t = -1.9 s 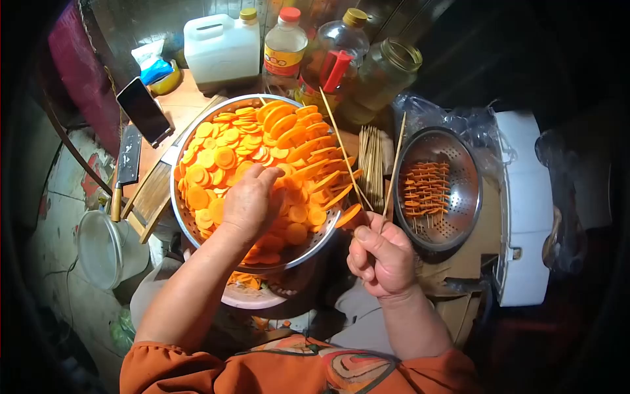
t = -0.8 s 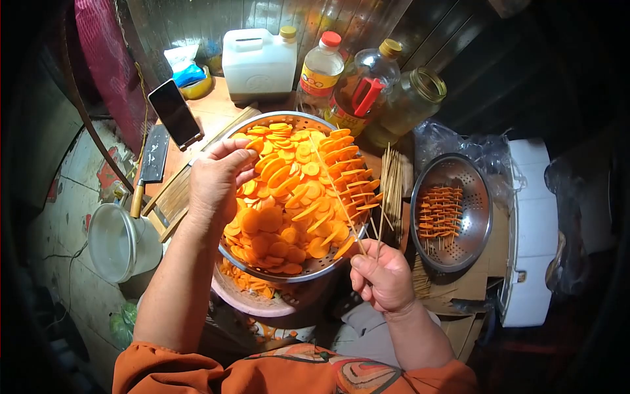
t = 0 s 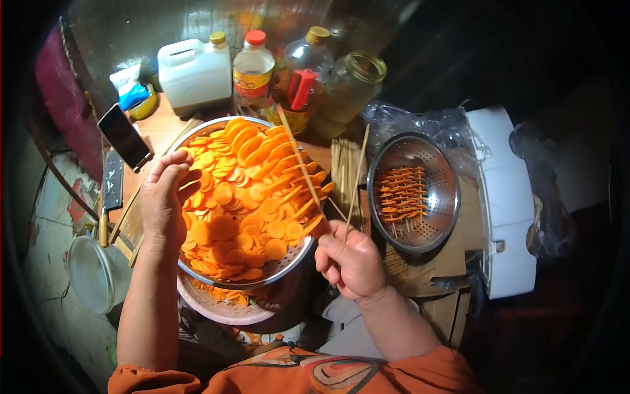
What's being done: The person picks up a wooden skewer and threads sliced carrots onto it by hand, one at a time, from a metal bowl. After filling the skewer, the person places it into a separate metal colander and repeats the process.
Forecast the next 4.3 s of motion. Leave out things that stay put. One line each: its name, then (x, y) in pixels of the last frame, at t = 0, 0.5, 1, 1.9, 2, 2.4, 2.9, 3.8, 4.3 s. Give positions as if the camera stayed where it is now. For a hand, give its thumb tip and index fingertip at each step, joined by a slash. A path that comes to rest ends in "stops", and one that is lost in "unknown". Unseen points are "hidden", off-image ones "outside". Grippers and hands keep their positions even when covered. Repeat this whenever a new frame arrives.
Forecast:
carrot-loaded skewer: (276, 175) (422, 177) (409, 193) (415, 194) (415, 194) (415, 194) (415, 194) hidden hidden
pair of carrot-loaded skewers: (298, 164) (298, 164) (298, 164) (298, 164) (298, 164) (298, 164) (295, 168) (420, 193) (408, 195)
wooden skewer: (302, 165) (439, 182) (416, 196) (397, 160) (375, 169) (225, 232) (224, 232) (252, 224) (256, 223)
bare wooden skewer: (357, 179) (454, 196) (425, 196) (400, 161) (379, 171) (229, 238) (221, 235) (248, 226) (253, 225)
left hand: (180, 166)/(185, 155) (211, 184)/(214, 170) (225, 189)/(228, 175) (255, 213)/(257, 191) (286, 230)/(281, 197) (202, 189)/(219, 198) (204, 189)/(217, 198) (233, 188)/(245, 197) (241, 187)/(251, 198)
right hand: (326, 235)/(315, 234) (430, 210)/(427, 209) (413, 219)/(410, 219) (391, 203)/(384, 201) (335, 229)/(326, 227) (323, 217)/(339, 199) (335, 206)/(336, 206) (423, 224)/(418, 225) (413, 224)/(408, 228)

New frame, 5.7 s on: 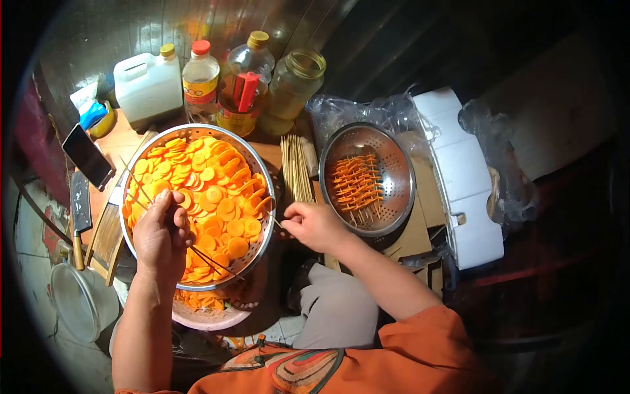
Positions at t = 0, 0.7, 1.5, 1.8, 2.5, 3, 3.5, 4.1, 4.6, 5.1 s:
carrot-loaded skewer: (241, 182) (326, 165) (344, 184) stops
wooden skewer: (179, 225) (175, 230) (201, 220) (199, 219) (171, 225) (186, 221) (266, 153) (233, 204) (206, 225) (206, 229)
bare wooden skewer: (177, 230) (172, 234) (198, 223) (197, 223) (174, 229) (189, 224) (268, 155) (236, 203) (213, 216) (209, 216)
left hand: (164, 191)/(176, 198) (163, 199)/(174, 206) (191, 191)/(201, 199) (192, 193)/(201, 201) (160, 196)/(182, 195) (198, 199)/(219, 202) (229, 219)/(217, 205) (198, 211)/(193, 207) (161, 201)/(157, 198) (159, 202)/(156, 200)
right hand: (285, 225)/(290, 219) (336, 212)/(336, 214) (351, 218)/(352, 218) (352, 219)/(354, 219) (235, 277)/(230, 257) (226, 247)/(219, 244) (298, 203)/(290, 194) (272, 238)/(263, 230) (253, 255)/(250, 249) (252, 258)/(251, 254)

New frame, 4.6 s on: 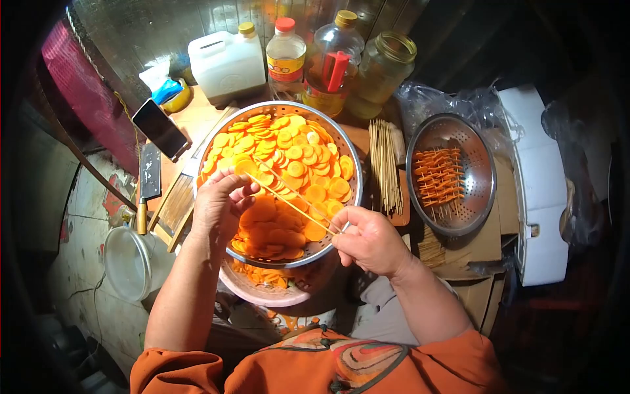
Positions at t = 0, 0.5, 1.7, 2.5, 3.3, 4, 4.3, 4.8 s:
wooden skewer: (290, 204) (289, 207) (327, 167) (292, 197) (287, 206) (301, 190) (319, 171) (298, 184)
bare wooden skewer: (298, 195) (294, 195) (353, 159) (315, 188) (309, 196) (318, 176) (345, 158) (326, 174)
carrot slice: (244, 168) (241, 170) (358, 206) (333, 230) (327, 232) (327, 219) (346, 204) (332, 220)
carrot slice: hidden hidden hidden hidden (240, 164) (317, 209) (335, 192) (317, 209)
left hand: (242, 175)/(237, 172) (239, 176)/(236, 174) (276, 182)/(278, 175) (248, 171)/(247, 167) (238, 168)/(231, 164) (311, 214)/(304, 208) (275, 190)/(274, 178) (268, 182)/(259, 182)
right hand: (336, 239)/(333, 233) (335, 243)/(333, 238) (362, 216)/(356, 211) (341, 238)/(336, 234) (333, 242)/(329, 237) (333, 227)/(330, 223) (352, 213)/(346, 209) (341, 225)/(335, 223)

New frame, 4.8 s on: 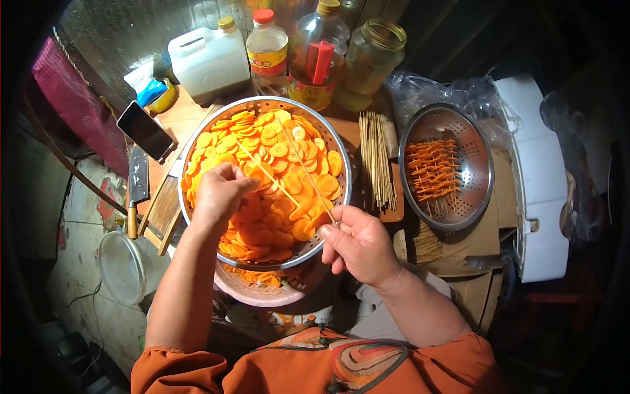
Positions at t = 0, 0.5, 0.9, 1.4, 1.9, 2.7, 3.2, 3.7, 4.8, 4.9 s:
wooden skewer: (279, 185) (263, 202) (273, 194) (280, 185) (288, 174) (264, 203) (276, 197) (284, 185) (314, 157) (314, 155)
bare wooden skewer: (308, 172) (289, 186) (298, 175) (305, 170) (316, 162) (288, 184) (298, 177) (312, 175) (345, 143) (346, 140)
carrot slice: (316, 222) (307, 234) (308, 228) (314, 219) (320, 214) (306, 234) (308, 227) (317, 221) (348, 204) (349, 201)
carrot slice: (300, 211) (291, 226) (294, 218) (300, 208) (307, 202) (291, 226) (295, 218) (304, 210) (334, 190) (335, 188)
carrot slice: hidden (211, 156) (262, 178) (285, 199) (299, 190) (279, 216) (285, 208) (295, 196) (326, 175) (328, 174)
carrot slice: hidden hidden hidden hidden hidden (212, 155) (262, 179) (285, 186) (316, 162) (318, 161)
left hand: (251, 182)/(242, 182) (207, 162)/(205, 157) (256, 186)/(252, 180) (287, 205)/(284, 196) (261, 186)/(257, 167) (205, 160)/(203, 156) (257, 185)/(253, 179) (278, 193)/(271, 185) (236, 176)/(238, 172) (231, 174)/(231, 171)
right hand: (326, 228)/(320, 224) (316, 243)/(311, 236) (318, 236)/(313, 232) (321, 229)/(316, 224) (329, 222)/(322, 218) (315, 243)/(309, 241) (318, 236)/(311, 232) (326, 228)/(319, 223) (356, 212)/(347, 209) (356, 211)/(347, 209)

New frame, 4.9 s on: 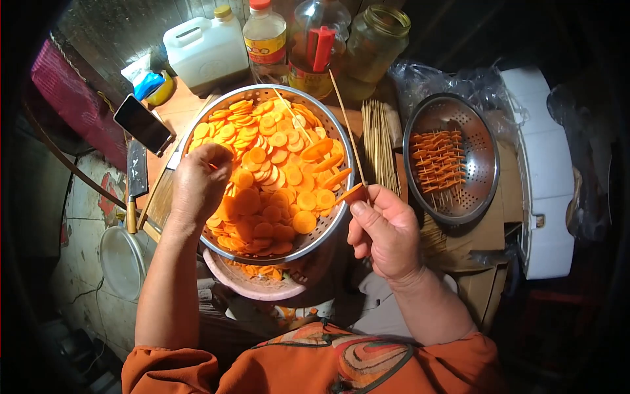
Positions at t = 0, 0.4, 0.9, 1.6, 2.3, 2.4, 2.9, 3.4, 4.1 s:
wooden skewer: (313, 144) (317, 136) (314, 161) (273, 186) (302, 167) (318, 146) (328, 150) (289, 179) (286, 178)
bare wooden skewer: (348, 128) (353, 124) (338, 134) (302, 164) (329, 144) (353, 131) (361, 131) (321, 160) (313, 156)
carrot slice: (350, 193) (350, 188) (344, 202) (316, 221) (334, 204) (352, 192) (361, 195) (331, 217) (323, 217)
carrot slice: hidden hidden hidden (220, 134) (289, 155) (313, 136) (321, 139) (282, 171) hidden
carrot slice: hidden hidden hidden hidden hidden hidden hidden (234, 125) (251, 138)
left hand: (228, 165)/(228, 161) (300, 181)/(295, 168) (273, 154)/(268, 152) (216, 140)/(212, 134) (273, 164)/(272, 152) (273, 160)/(272, 146) (307, 176)/(297, 164) (227, 131)/(224, 127) (235, 146)/(234, 141)
right hand: (358, 204)/(348, 201) (361, 197)/(352, 198) (354, 212)/(346, 205) (327, 230)/(322, 226) (345, 213)/(338, 211) (362, 200)/(352, 202) (369, 202)/(361, 202) (341, 227)/(334, 223) (332, 225)/(326, 221)

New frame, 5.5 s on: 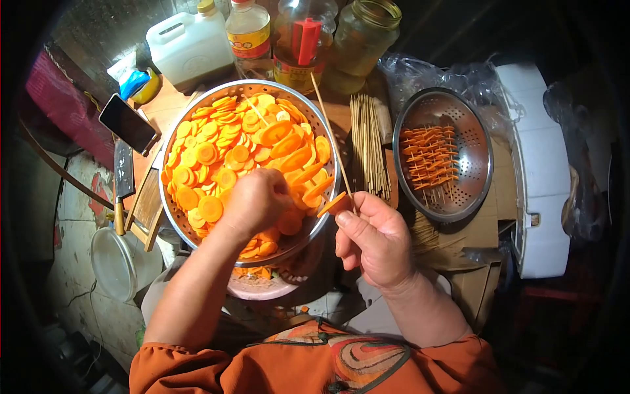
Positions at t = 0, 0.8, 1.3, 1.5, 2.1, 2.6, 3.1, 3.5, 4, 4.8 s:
wooden skewer: (293, 158) (253, 187) (261, 180) (263, 177) (282, 162) (279, 165) (269, 171) (265, 172) (260, 181) (244, 195)
bare wooden skewer: (333, 141) (285, 162) (291, 160) (295, 157) (321, 146) (317, 147) (306, 150) (302, 151) (293, 154) (277, 168)
carrot slice: (333, 204) (300, 227) (300, 223) (306, 220) (322, 208) (319, 209) (310, 212) (307, 213) (300, 217) (291, 233)
carrot slice: (276, 132) (231, 170) hidden hidden hidden hidden hidden hidden hidden hidden
carrot slice: hidden (197, 133) (230, 146) (234, 144) (255, 127) (249, 129) (236, 137) (232, 140) (224, 147) (210, 169)
left hand: (283, 197)/(280, 191) (192, 139)/(189, 137) (221, 153)/(217, 147) (224, 152)/(220, 145) (284, 230)/(277, 218) (266, 216)/(250, 203) (218, 179)/(221, 170) (213, 182)/(213, 170) (242, 203)/(238, 194) (183, 149)/(180, 144)
right hand: (344, 212)/(336, 214) (309, 233)/(305, 234) (310, 233)/(304, 228) (314, 231)/(309, 226) (333, 217)/(324, 216) (333, 218)/(321, 219) (322, 223)/(312, 220) (319, 224)/(310, 221) (313, 226)/(304, 226) (301, 242)/(296, 238)

